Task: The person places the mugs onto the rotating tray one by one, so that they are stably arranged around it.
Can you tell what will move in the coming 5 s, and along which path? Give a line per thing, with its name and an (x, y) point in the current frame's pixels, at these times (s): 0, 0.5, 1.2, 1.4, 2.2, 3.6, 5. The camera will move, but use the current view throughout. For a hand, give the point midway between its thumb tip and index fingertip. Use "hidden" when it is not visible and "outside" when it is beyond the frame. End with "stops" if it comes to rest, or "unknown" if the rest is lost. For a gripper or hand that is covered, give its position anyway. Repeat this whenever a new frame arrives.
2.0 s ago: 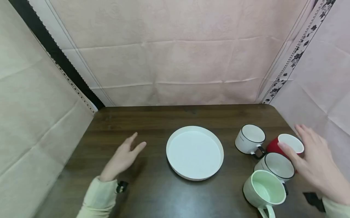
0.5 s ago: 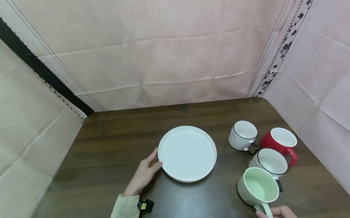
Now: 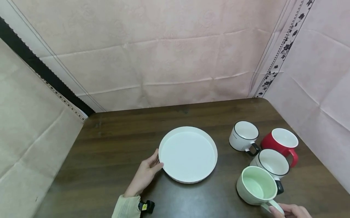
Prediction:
light green mug: (256, 186) (253, 184) (249, 176) (246, 172) (235, 159) (220, 148) (207, 143)
right hand: (274, 203) (275, 197) (272, 185) (270, 182) (258, 168) (239, 153) (224, 148)

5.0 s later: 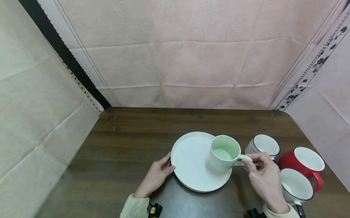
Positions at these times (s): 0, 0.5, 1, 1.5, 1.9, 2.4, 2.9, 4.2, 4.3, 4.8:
light green mug: (224, 153) (221, 152) (218, 149) (214, 147) (213, 145) (212, 145) (212, 144) stops
right hand: (242, 160) (238, 158) (235, 155) (231, 152) (230, 151) (229, 150) (228, 149) (227, 147) stops

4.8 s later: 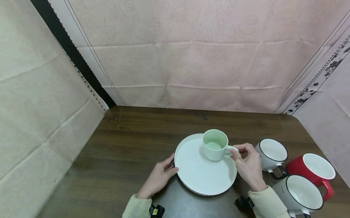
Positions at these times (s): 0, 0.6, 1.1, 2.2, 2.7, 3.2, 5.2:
right hand: (231, 149) (232, 148) (231, 148) (230, 146) (232, 144) (244, 149) outside

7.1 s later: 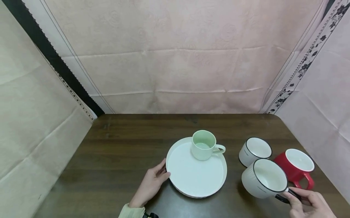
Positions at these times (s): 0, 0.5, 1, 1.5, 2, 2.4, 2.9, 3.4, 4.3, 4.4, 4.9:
white mug with black rim and handle: (265, 179) (258, 176) (253, 173) (246, 170) (237, 167) (230, 166) (223, 164) (218, 164) (209, 164) (208, 165) (205, 164)
right hand: (286, 188) (281, 183) (274, 180) (266, 176) (258, 173) (250, 170) (242, 168) (236, 168) (227, 167) (225, 167) (223, 166)

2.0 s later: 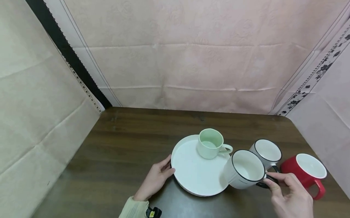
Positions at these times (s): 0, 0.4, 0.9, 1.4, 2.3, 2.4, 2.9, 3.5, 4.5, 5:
white mug with black rim and handle: (244, 170) (237, 168) (229, 165) (224, 165) (215, 164) (213, 164) (211, 163) (208, 162) (202, 161) (200, 160)
right hand: (266, 177) (258, 173) (250, 171) (243, 170) (233, 168) (232, 168) (229, 167) (225, 166) (218, 164) (215, 163)

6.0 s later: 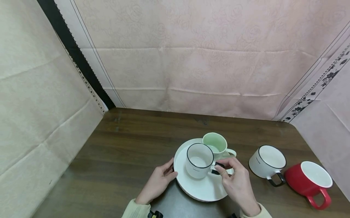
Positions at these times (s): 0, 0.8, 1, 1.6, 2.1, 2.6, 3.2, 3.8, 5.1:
white mug with black rim and handle: (199, 161) (197, 159) (196, 159) (195, 158) (193, 158) (193, 157) (192, 155) (191, 155) (189, 153)
right hand: (214, 165) (212, 164) (212, 164) (209, 164) (208, 163) (207, 162) (205, 161) (204, 161) (202, 160)

